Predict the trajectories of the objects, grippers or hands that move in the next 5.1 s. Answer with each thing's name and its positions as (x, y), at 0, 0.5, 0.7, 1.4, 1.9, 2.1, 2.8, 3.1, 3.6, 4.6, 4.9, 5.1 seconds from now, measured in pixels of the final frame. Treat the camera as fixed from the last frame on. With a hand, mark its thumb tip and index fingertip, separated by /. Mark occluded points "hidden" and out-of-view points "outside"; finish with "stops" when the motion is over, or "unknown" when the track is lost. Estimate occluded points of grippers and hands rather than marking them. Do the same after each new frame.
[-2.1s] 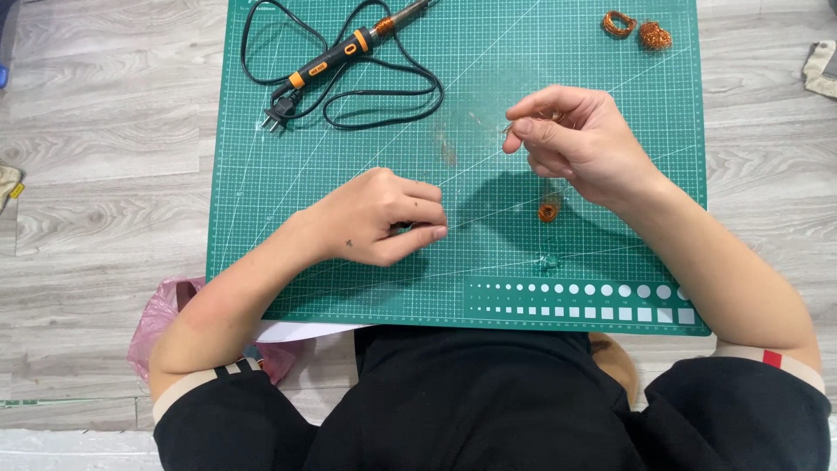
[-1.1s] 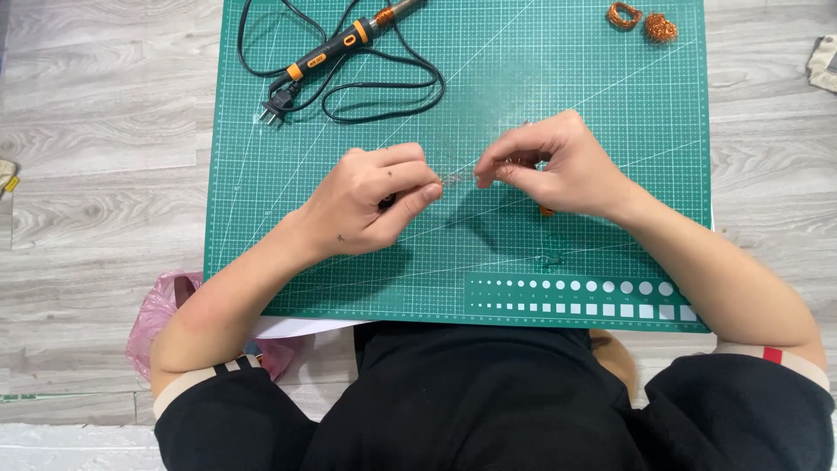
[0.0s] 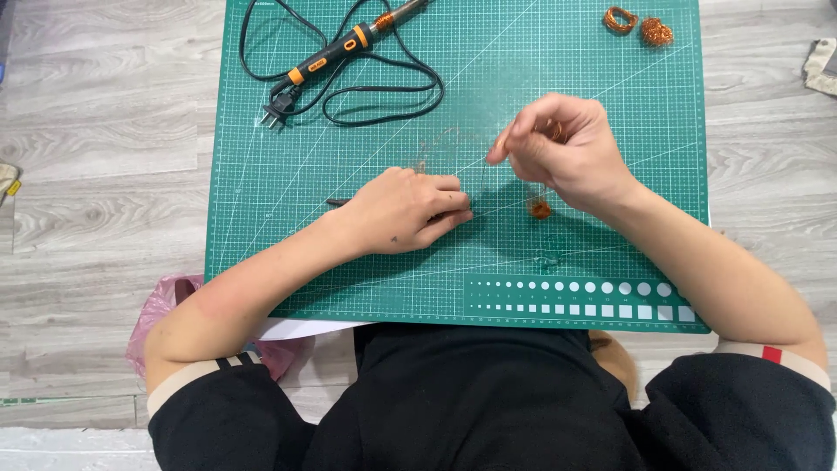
dark brown pointed hand tool: (340, 203) (419, 223) (408, 218) (389, 197) (378, 191) (374, 189) (358, 180) (363, 158) (409, 207) (407, 192) (410, 195) (412, 210)
thin curly copper wire strand: (458, 133) (474, 101) (471, 97) (452, 137) (438, 227) (440, 115) (451, 139) (431, 202) (440, 123) (477, 119) (470, 100) (467, 113)
left hand: (465, 210)/(446, 217) (451, 218)/(442, 226) (443, 214)/(430, 225) (431, 165)/(414, 190) (427, 141)/(418, 165) (441, 188)/(430, 201) (394, 125)/(420, 110) (410, 127)/(432, 115) (444, 201)/(451, 226) (428, 190)/(432, 211) (426, 196)/(433, 217) (431, 219)/(430, 232)
right hand: (510, 135)/(517, 139) (520, 101)/(520, 97) (516, 105)/(515, 100) (493, 144)/(480, 165) (486, 204)/(488, 221) (510, 128)/(499, 140) (485, 163)/(473, 176) (473, 215)/(466, 235) (486, 135)/(483, 127) (515, 111)/(500, 96) (508, 120)/(503, 111) (511, 117)/(512, 112)

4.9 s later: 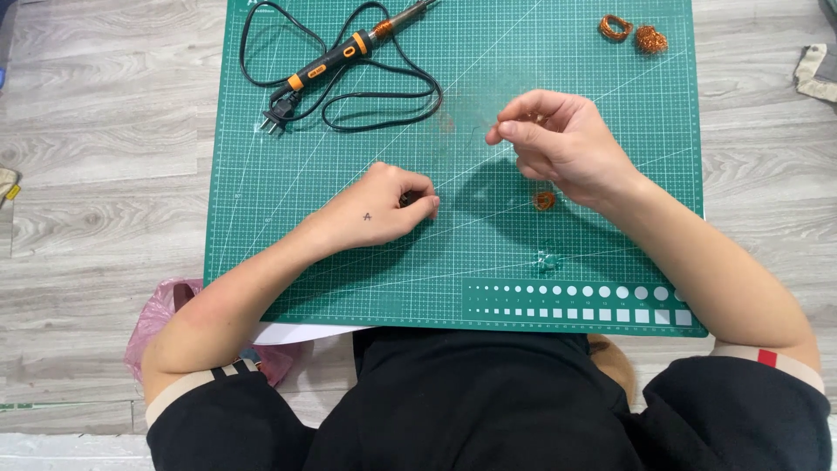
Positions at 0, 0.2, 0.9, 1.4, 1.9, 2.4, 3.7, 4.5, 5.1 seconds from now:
dark brown pointed hand tool: (409, 199) (412, 213) (396, 222) (397, 219) (394, 212) (395, 212) (405, 190) (359, 245) (413, 204)
small copper wire coil: (544, 200) (546, 199) (548, 196) (557, 199) (557, 198) (554, 187) hidden hidden (449, 215)
thin curly copper wire strand: (468, 105) (466, 118) (468, 108) (473, 100) (478, 98) (472, 96) (434, 225) hidden hidden
left hand: (425, 200)/(432, 221) (430, 222)/(429, 235) (432, 241)/(427, 258) (419, 236)/(413, 252) (412, 228)/(408, 247) (411, 230)/(405, 249) (443, 185)/(451, 196) (429, 204)/(442, 230) (441, 204)/(455, 216)
right hand: (506, 124)/(500, 116) (509, 122)/(510, 117) (504, 119)/(499, 116) (508, 120)/(496, 119) (533, 122)/(507, 115) (512, 120)/(507, 111) (469, 221)/(468, 226) (478, 174)/(473, 178) (481, 183)/(475, 191)

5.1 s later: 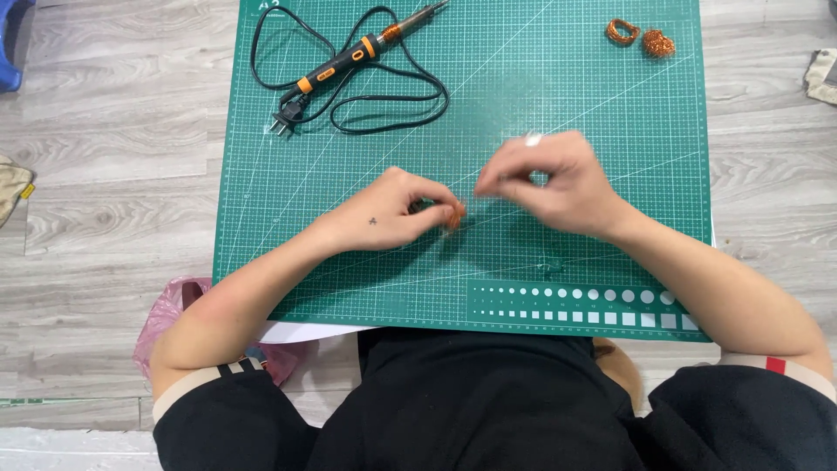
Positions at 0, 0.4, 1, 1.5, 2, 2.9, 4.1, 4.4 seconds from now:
dark brown pointed hand tool: (417, 205) (361, 245) (414, 199) (344, 226) (298, 170) (210, 178) (406, 102) (406, 102)
small copper wire coil: (452, 216) (486, 214) (538, 212) (582, 210) (583, 199) (582, 185) hidden hidden
thin curly copper wire strand: hidden (474, 149) (473, 149) (467, 146) (502, 71) (473, 82) (501, 71) (502, 87)
left hand: (445, 205)/(459, 218) (442, 209)/(448, 234) (439, 196)/(447, 220) (416, 146)/(411, 175) (306, 64)/(305, 105) (196, 70)/(192, 114) (418, 62)/(421, 67) (409, 55)/(413, 59)
right hand: (484, 185)/(478, 193) (498, 143)/(496, 149) (484, 185)/(474, 172) (504, 137)/(492, 135) (582, 66)/(554, 62) (635, 72)/(600, 68) (586, 78)/(567, 73) (570, 100)/(549, 102)

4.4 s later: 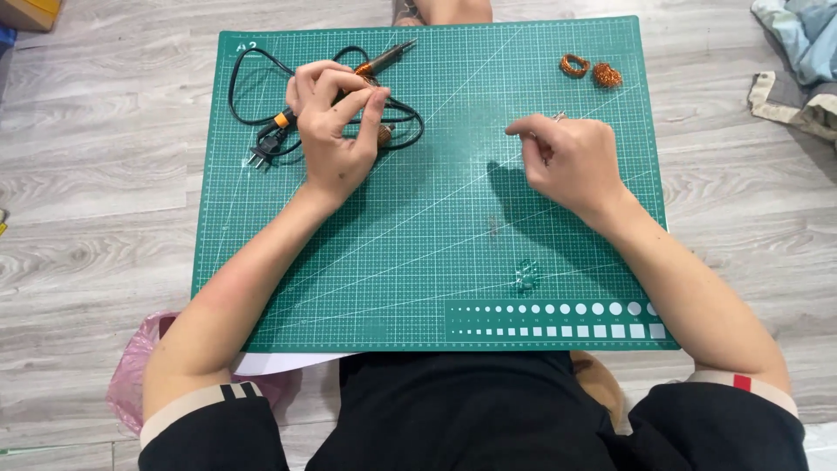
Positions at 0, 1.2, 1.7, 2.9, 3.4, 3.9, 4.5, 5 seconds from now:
thin curly copper wire strand: (471, 120) (440, 130) (442, 128) (458, 174) (453, 186) stops
left hand: (385, 93)/(389, 97) (431, 148)/(436, 137) (430, 145)/(437, 129) (438, 175)/(468, 159) (448, 170)/(438, 175) (439, 171)/(438, 178) stops
right hand: (534, 131)/(515, 133) (444, 136)/(446, 137) (452, 137)/(443, 133) (475, 180)/(463, 171) (470, 180)/(466, 178) (467, 181)/(474, 189) (460, 184)/(467, 189) (457, 182)/(464, 187)

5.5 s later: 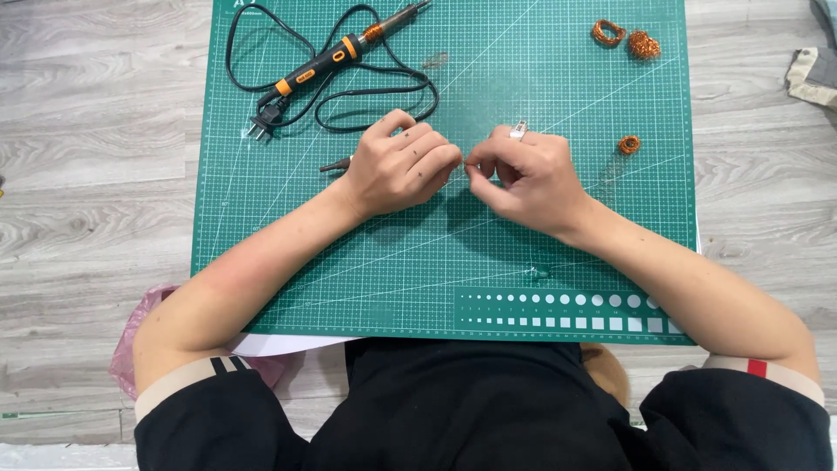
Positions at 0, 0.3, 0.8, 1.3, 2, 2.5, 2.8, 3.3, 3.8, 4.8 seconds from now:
thin curly copper wire strand: (464, 162) (462, 161) (460, 164) (462, 164) (470, 152) (470, 144) (470, 143) (474, 154) (478, 158) (469, 147)
left hand: (456, 148)/(456, 152) (456, 153)/(456, 153) (456, 152)/(456, 151) (456, 154)/(456, 153) (462, 154)/(471, 154) (461, 146)/(467, 144) (457, 141)/(462, 142) (465, 150)/(471, 150) (472, 155)/(478, 157) (463, 150)/(466, 149)
right hand: (467, 161)/(472, 168) (468, 157)/(470, 164) (467, 160)/(467, 167) (471, 159)/(469, 163) (476, 148)/(474, 151) (482, 137)/(477, 141) (480, 146)/(477, 149) (475, 154)/(473, 155) (478, 151)/(483, 160) (477, 145)/(474, 152)

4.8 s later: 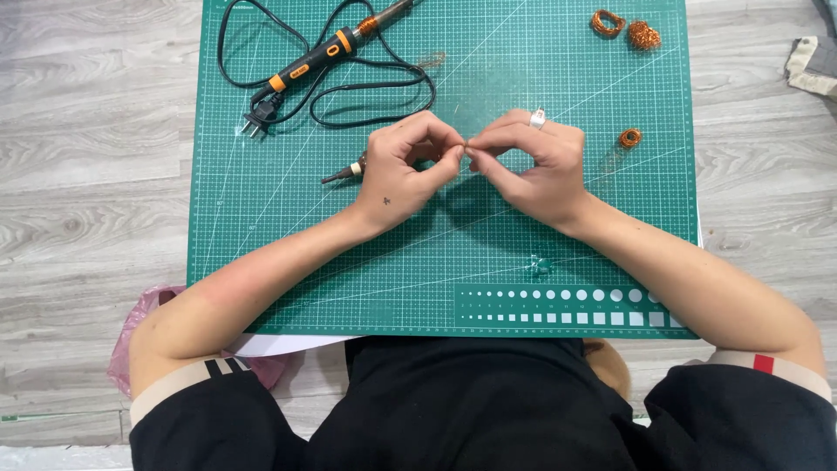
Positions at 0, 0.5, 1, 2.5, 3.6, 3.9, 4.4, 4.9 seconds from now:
thin curly copper wire strand: (466, 145) (469, 139) (465, 138) (481, 156) (476, 167) (477, 169) (471, 184) (484, 161)
left hand: (460, 148)/(463, 147) (457, 141)/(460, 139) (454, 137)/(460, 134) (461, 155)/(469, 154) (464, 166)/(468, 165) (464, 165)/(468, 164) (472, 184)/(476, 177) (473, 176)/(476, 158)
right hand: (473, 143)/(470, 150) (481, 139)/(479, 142) (474, 146)/(472, 146) (506, 147)/(485, 136) (488, 158)/(476, 122) (488, 157)/(476, 146) (477, 179)/(482, 182) (503, 141)/(500, 160)

